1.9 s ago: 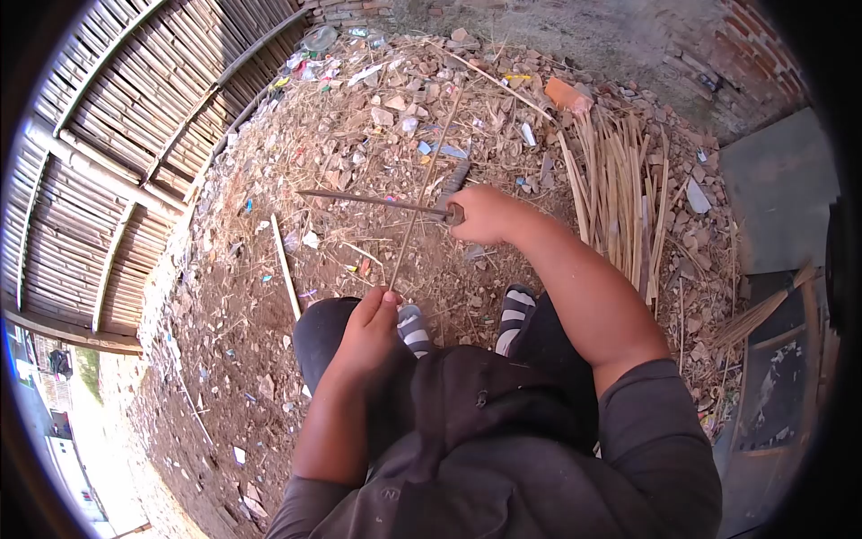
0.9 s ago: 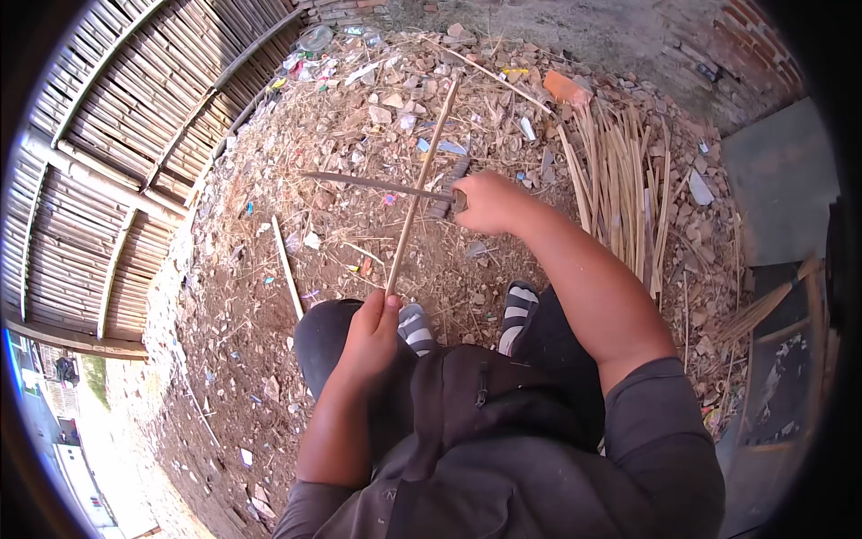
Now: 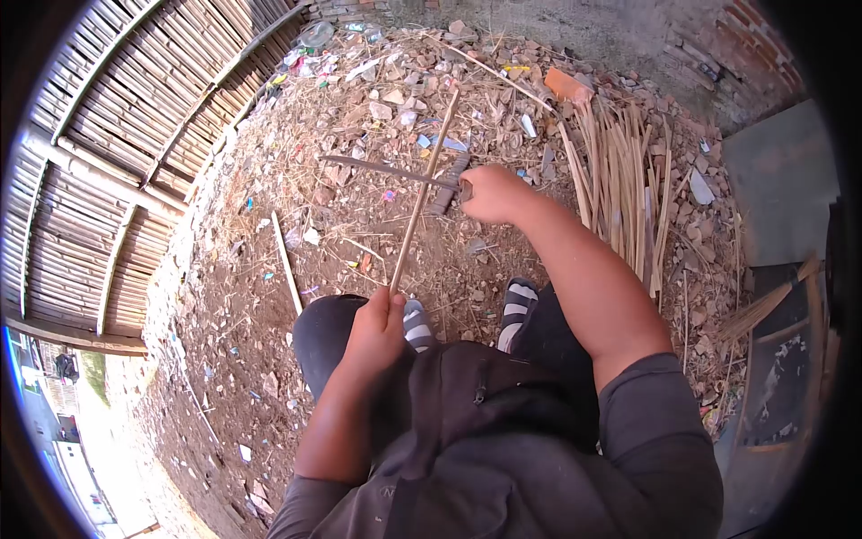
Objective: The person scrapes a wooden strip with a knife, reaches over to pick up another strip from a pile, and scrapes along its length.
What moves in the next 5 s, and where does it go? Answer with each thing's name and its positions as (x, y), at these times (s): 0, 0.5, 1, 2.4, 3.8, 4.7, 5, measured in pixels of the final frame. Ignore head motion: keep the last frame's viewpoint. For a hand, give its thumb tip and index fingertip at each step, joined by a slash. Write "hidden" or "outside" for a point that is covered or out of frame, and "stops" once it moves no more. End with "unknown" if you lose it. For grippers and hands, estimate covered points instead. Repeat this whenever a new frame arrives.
long machete knife: (404, 174) (401, 215) (437, 121) (411, 155) (391, 210) (392, 211) (396, 220)
thin pale bamboo strip: (418, 209) (427, 215) (421, 208) (416, 214) (406, 222) (411, 234) (421, 235)
left hand: (400, 295)/(395, 308) (405, 298)/(402, 311) (400, 299)/(398, 313) (404, 302)/(401, 315) (384, 297)/(397, 296) (426, 311)/(411, 305) (427, 312)/(413, 310)
right hand: (469, 208)/(467, 199) (473, 215)/(473, 206) (485, 173)/(485, 164) (472, 191)/(467, 180) (469, 217)/(467, 203) (464, 224)/(458, 211) (469, 232)/(466, 221)

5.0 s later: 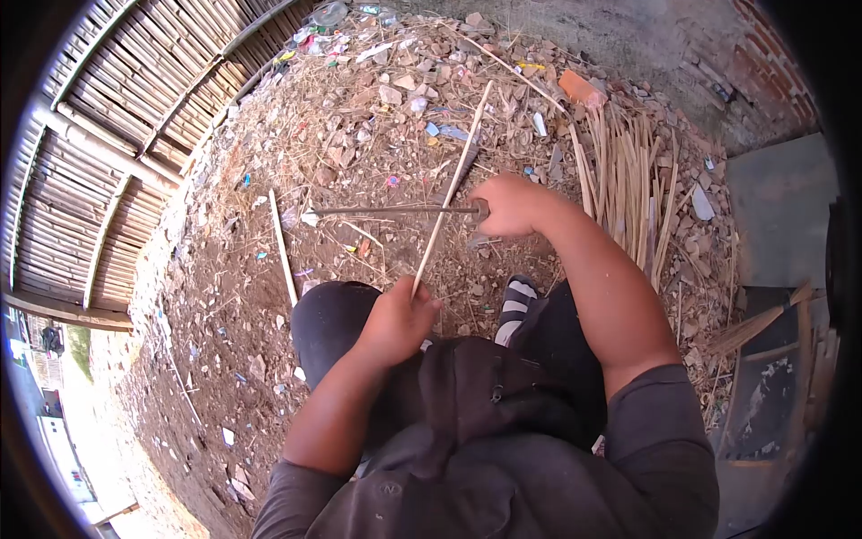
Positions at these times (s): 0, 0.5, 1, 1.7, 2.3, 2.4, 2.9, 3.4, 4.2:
long machete knife: (411, 209) (403, 220) (425, 161) (398, 230) (418, 167) (408, 227) (417, 166) (403, 231) (509, 80)
thin pale bamboo strip: (438, 226) (434, 228) (434, 230) (430, 230) (434, 224) (436, 230) (431, 226) (434, 228) (453, 238)
left hand: (438, 307)/(423, 304) (434, 305)/(419, 300) (431, 302)/(417, 298) (431, 299)/(417, 296) (432, 301)/(419, 298) (431, 298)/(419, 295) (420, 284)/(411, 297) (422, 283)/(413, 299) (434, 302)/(426, 311)
right hand: (487, 228)/(483, 216) (480, 233)/(474, 218) (486, 199)/(484, 191) (478, 237)/(472, 220) (484, 208)/(485, 199) (483, 229)/(481, 218) (478, 214)/(477, 198) (477, 227)/(477, 213) (501, 159)/(499, 157)

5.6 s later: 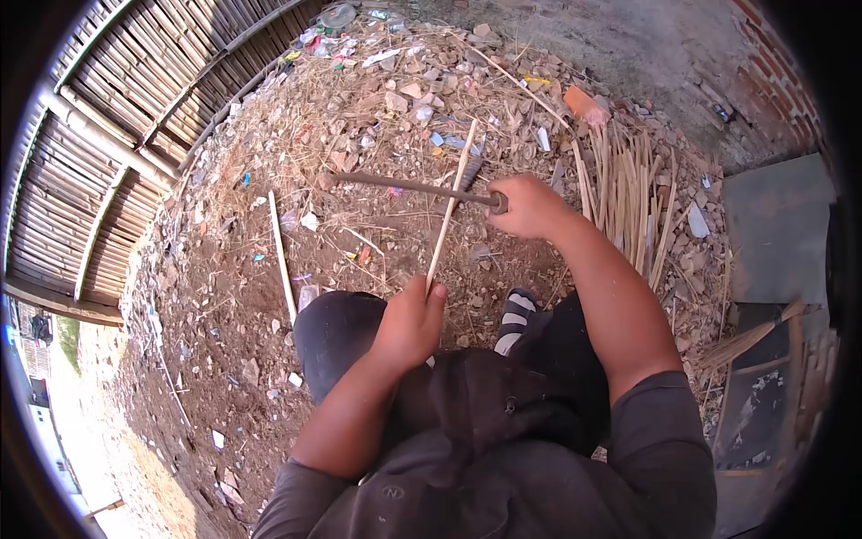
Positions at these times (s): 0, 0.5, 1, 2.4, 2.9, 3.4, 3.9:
long machete knife: (431, 189) (437, 176) (465, 136) (473, 137) (428, 214) (490, 135) (527, 102)
thin pale bamboo strip: (435, 260) (440, 266) (440, 280) (440, 281) (443, 278) (447, 281) (370, 241)
left hand: (440, 291)/(427, 302) (442, 290)/(429, 301) (446, 295)/(433, 304) (447, 321)/(440, 304) (455, 325)/(447, 308) (455, 330)/(449, 311) (364, 257)/(389, 268)
right hand: (491, 217)/(491, 198) (503, 211)/(504, 193) (508, 197)/(508, 179) (519, 194)/(515, 172) (501, 225)/(492, 201) (531, 185)/(530, 167) (542, 169)/(551, 157)

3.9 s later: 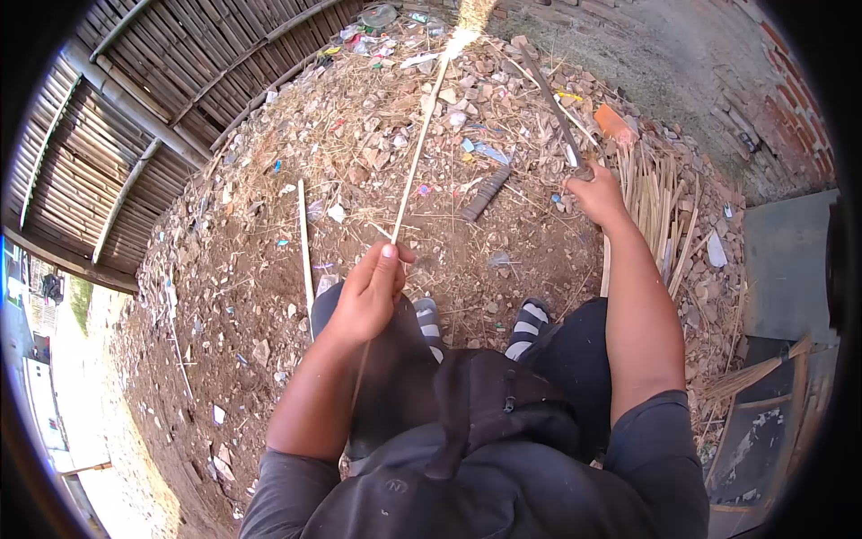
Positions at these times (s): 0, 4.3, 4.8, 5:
long machete knife: (556, 116) hidden (679, 301) (677, 300)
thin pale bamboo strip: (396, 232) (313, 243) stops
long rough bamboo strip: hidden (654, 270) (669, 252) (665, 247)
right hand: (566, 181)/(575, 170) (623, 342)/(632, 343) (663, 353)/(677, 348) (666, 353)/(677, 352)

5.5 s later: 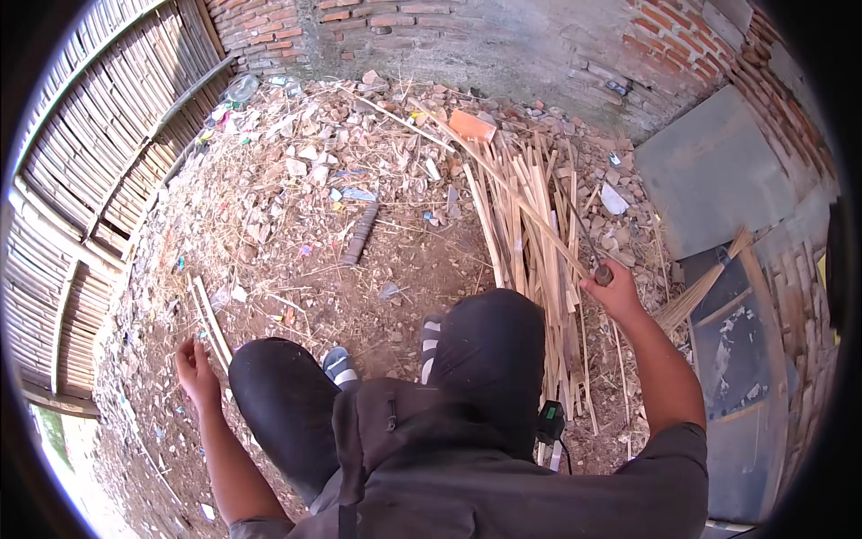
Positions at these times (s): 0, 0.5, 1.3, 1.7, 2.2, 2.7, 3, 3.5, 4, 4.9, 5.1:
long machete knife: (585, 233) (494, 217) (261, 299) (300, 290) (286, 275) (288, 303) (300, 265) (289, 283) (288, 314) (286, 289) (283, 254)
long rough bamboo strip: (505, 186) (334, 250) (259, 258) (303, 263) (300, 270) (306, 276) (306, 273) (304, 281) (304, 279) (301, 282) (301, 274)
left hand: (196, 345)/(191, 338) (315, 257)/(310, 226) (265, 363)/(275, 374) (322, 336)/(309, 339) (325, 343)/(308, 344) (329, 347)/(312, 348) (330, 347)/(312, 346) (329, 347)/(312, 345) (329, 346)/(312, 343) (324, 338)/(314, 339) (317, 358)/(312, 363)
right hand: (583, 283)/(595, 270) (538, 292)/(548, 270) (321, 303)/(321, 280) (353, 284)/(355, 268) (344, 278)/(343, 266) (344, 279)/(342, 266) (362, 266)/(358, 253) (346, 282)/(341, 270) (346, 288)/(340, 276) (343, 282)/(339, 267) (347, 257)/(343, 242)

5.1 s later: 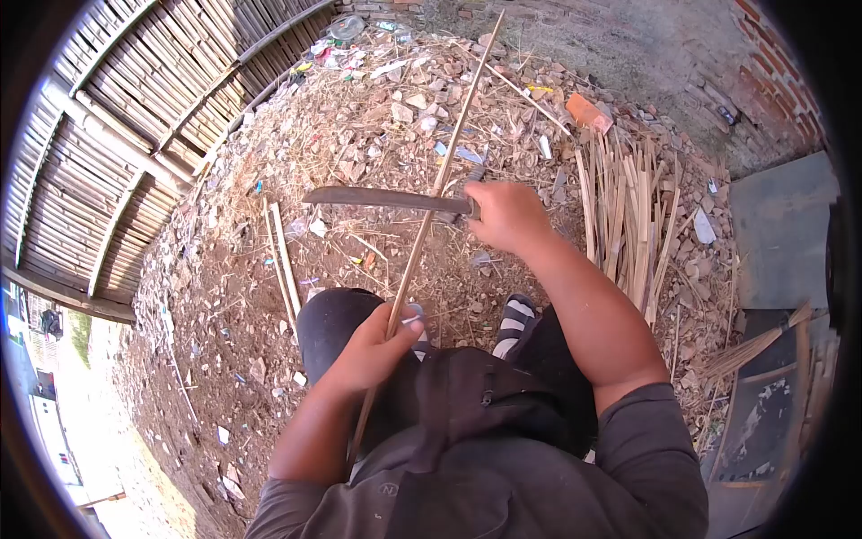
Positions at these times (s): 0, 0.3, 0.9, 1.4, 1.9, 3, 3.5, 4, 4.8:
long machete knife: (401, 199) (381, 244) (421, 187) (418, 196) (410, 253) (404, 233) (416, 201) (399, 228) (391, 239)
left hand: (424, 322)/(412, 325) (426, 319)/(408, 319) (427, 325)/(408, 321) (430, 327)/(409, 323) (434, 329)/(415, 325) (431, 330)/(413, 320) (433, 336)/(415, 321) (429, 337)/(417, 319) (421, 343)/(407, 320)
right hand: (474, 219)/(472, 202) (454, 248)/(456, 230) (485, 214)/(482, 201) (489, 220)/(487, 208) (484, 227)/(481, 214) (478, 240)/(476, 223) (481, 220)/(478, 208) (471, 230)/(463, 214) (468, 232)/(463, 220)

